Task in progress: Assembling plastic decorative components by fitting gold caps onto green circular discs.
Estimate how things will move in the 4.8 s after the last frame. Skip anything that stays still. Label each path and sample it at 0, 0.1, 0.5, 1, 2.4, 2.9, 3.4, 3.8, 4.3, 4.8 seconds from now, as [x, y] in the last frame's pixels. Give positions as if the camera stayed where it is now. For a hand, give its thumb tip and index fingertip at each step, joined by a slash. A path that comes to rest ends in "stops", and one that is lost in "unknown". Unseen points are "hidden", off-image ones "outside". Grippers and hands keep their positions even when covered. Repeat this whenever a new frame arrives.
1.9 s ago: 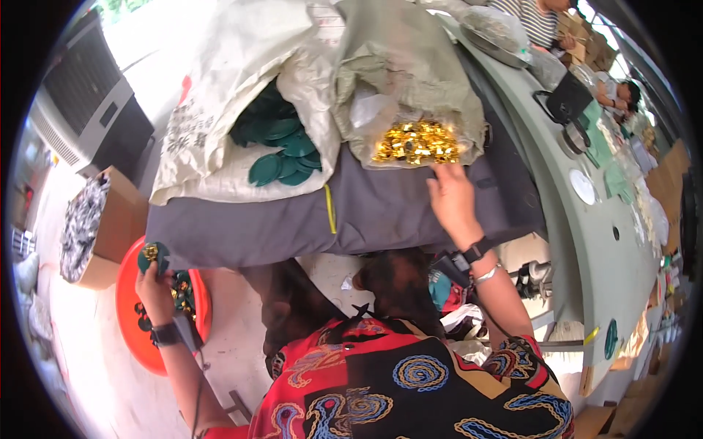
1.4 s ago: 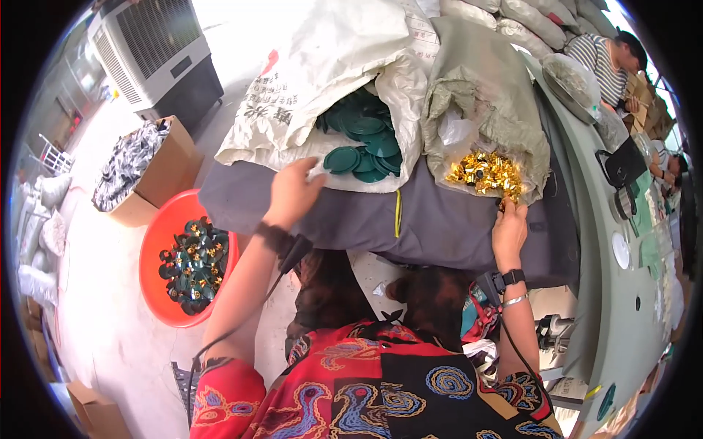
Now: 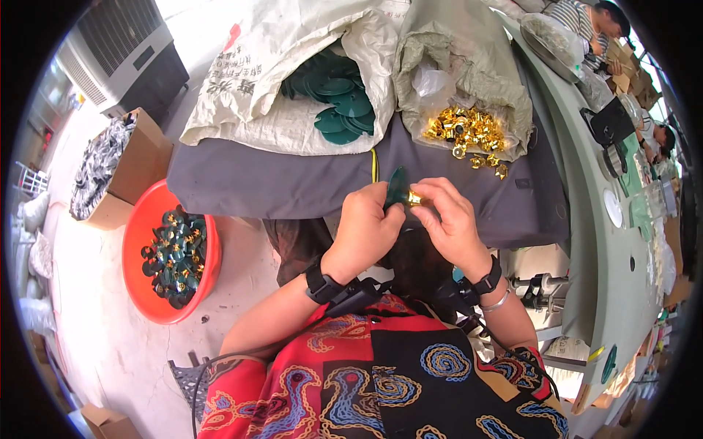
green plastic disc: [395, 190] [395, 192] [400, 203] [158, 206] hidden hidden hidden hidden hidden hidden
gold cap: [414, 199] [413, 200] [261, 196] [160, 199] hidden hidden hidden hidden hidden hidden
green plastic disc: [333, 123] [333, 123] [333, 123] [333, 123] [380, 195] [393, 205] [241, 183] hidden hidden hidden
gold cap: [502, 171] [502, 171] [502, 171] [501, 167] [414, 200] [406, 210] [246, 174] hidden hidden hidden
green plastic disc: [341, 134] [341, 134] [341, 134] [341, 134] [341, 134] [341, 134] [341, 134] [341, 134] [334, 147] [327, 160]
gold cap: hidden hidden hidden hidden [475, 161] [475, 161] [467, 158] [462, 156] [456, 162] [451, 167]
left hand: [396, 207]/[393, 205] [397, 211]/[389, 211] [385, 232]/[399, 207] [161, 201]/[155, 201] [384, 207]/[388, 196] [394, 223]/[390, 210] [237, 197]/[240, 189] [183, 182]/[171, 174] [345, 137]/[333, 133] [332, 164]/[328, 165]
right hand: [415, 209]/[415, 189] [414, 210]/[415, 190] [407, 211]/[397, 210] [494, 173]/[502, 161] [414, 212]/[414, 190] [412, 219]/[407, 201] [433, 170]/[443, 150] [457, 165]/[464, 154] [453, 166]/[455, 156] [457, 169]/[454, 157]

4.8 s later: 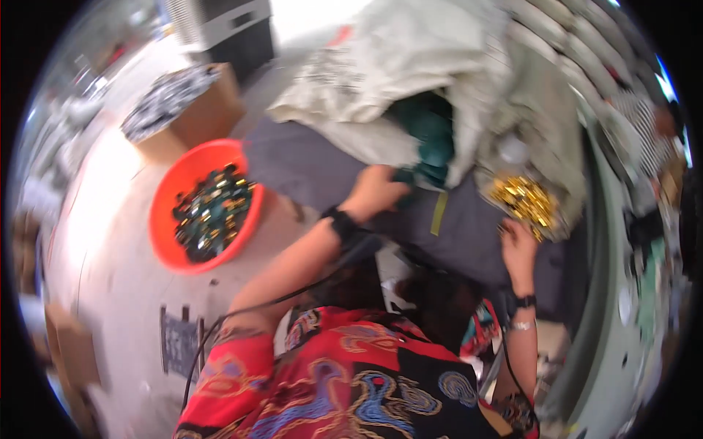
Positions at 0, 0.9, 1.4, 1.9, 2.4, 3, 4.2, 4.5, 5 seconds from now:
green plastic disc: [404, 184] [454, 232] [452, 239] [450, 239] [222, 173] hidden hidden hidden hidden
gold cap: [503, 228] [474, 246] [474, 247] [306, 189] [223, 164] hidden hidden hidden hidden
green plastic disc: hidden hidden hidden hidden hidden hidden [391, 166] [429, 210] [438, 220]
gold cap: hidden [529, 227] [529, 227] [529, 227] hidden hidden [507, 232] [461, 219] [458, 231]
left hand: [404, 189]/[399, 189] [444, 244]/[449, 243] [445, 254]/[440, 252] [424, 261]/[441, 242] [215, 161]/[203, 155] [418, 147]/[426, 129] [397, 185]/[398, 185] [430, 219]/[434, 213] [432, 242]/[432, 233]
right hand: [506, 231]/[506, 220] [461, 254]/[465, 236] [459, 256]/[467, 240] [448, 247]/[438, 246] [518, 234]/[524, 218] [516, 229]/[519, 227] [500, 236]/[502, 225] [449, 227]/[448, 208] [450, 234]/[454, 220]

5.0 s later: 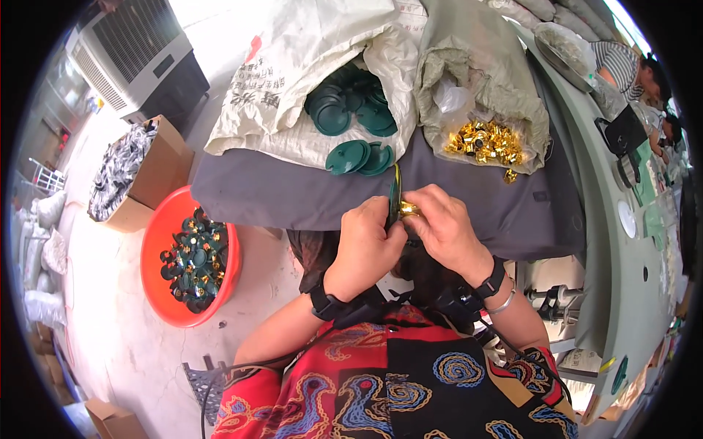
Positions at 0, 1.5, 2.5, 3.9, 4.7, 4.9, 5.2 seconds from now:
green plastic disc: [345, 157] [345, 160] [340, 152] [400, 204] [179, 257] hidden hidden
gold cap: [511, 176] [502, 178] [441, 183] [414, 214] [176, 250] hidden hidden
left hand: [394, 224]/[391, 215] [344, 170]/[332, 141] [337, 162]/[329, 137] [401, 231]/[389, 231] [167, 240]/[174, 244] [209, 214]/[208, 208] [323, 155]/[314, 137]
right hand: [411, 210]/[409, 195] [498, 180]/[504, 173] [435, 189]/[438, 175] [406, 218]/[403, 214] [476, 164]/[479, 148] [474, 160]/[477, 150] [481, 165]/[485, 158]

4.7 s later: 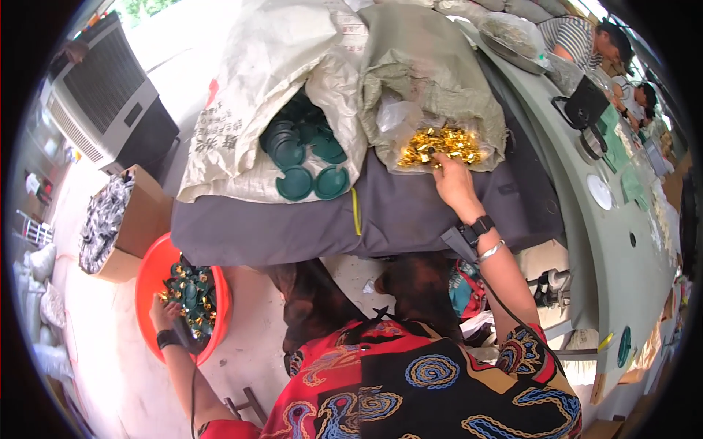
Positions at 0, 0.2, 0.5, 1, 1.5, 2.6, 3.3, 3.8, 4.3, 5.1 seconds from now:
green plastic disc: [294, 182] [294, 182] [294, 182] [285, 178] [340, 217] [365, 255] hidden hidden hidden hidden
gold cap: hidden hidden hidden [433, 191] [421, 212] [377, 259] hidden hidden hidden hidden
green plastic disc: [331, 182] [331, 182] [331, 182] [331, 182] [331, 182] [331, 182] [331, 182] [330, 173] [374, 231] [370, 245]
gold cap: hidden hidden hidden hidden [433, 193] [433, 193] [430, 188] [429, 189] [399, 234] [375, 256]
left hand: [157, 287]/[164, 291] [191, 259]/[190, 253] [284, 191]/[273, 174] [288, 183]/[283, 176] [343, 226]/[349, 218] [364, 265]/[366, 252] [213, 242]/[198, 229] [328, 185]/[321, 176] [376, 239]/[382, 232] [362, 265]/[369, 248]
right hand: [436, 171]/[436, 155] [434, 168]/[436, 157] [440, 172]/[444, 163] [434, 198]/[432, 176] [422, 223]/[417, 206] [385, 251]/[379, 252] [421, 193]/[434, 177] [425, 196]/[434, 188] [396, 243]/[392, 225] [377, 248]/[375, 255]

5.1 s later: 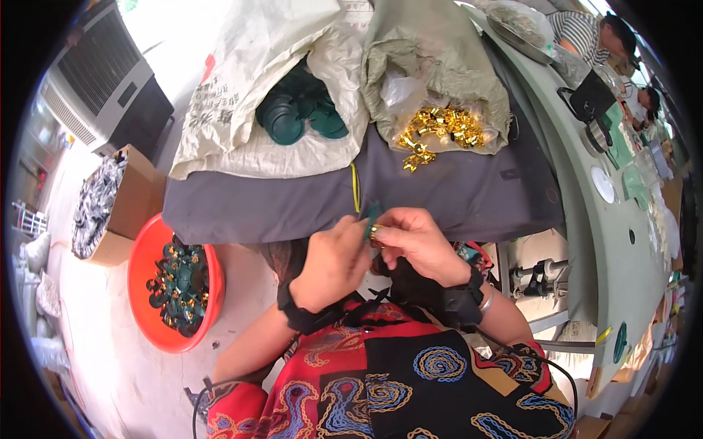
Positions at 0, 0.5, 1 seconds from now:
green plastic disc: [370, 223] [156, 258] hidden
gold cap: [376, 234] [151, 253] hidden
left hand: [361, 243]/[369, 226] [156, 256]/[155, 253] [287, 151]/[275, 132]
right hand: [377, 226]/[374, 233] [408, 172]/[412, 152] [410, 176]/[414, 166]

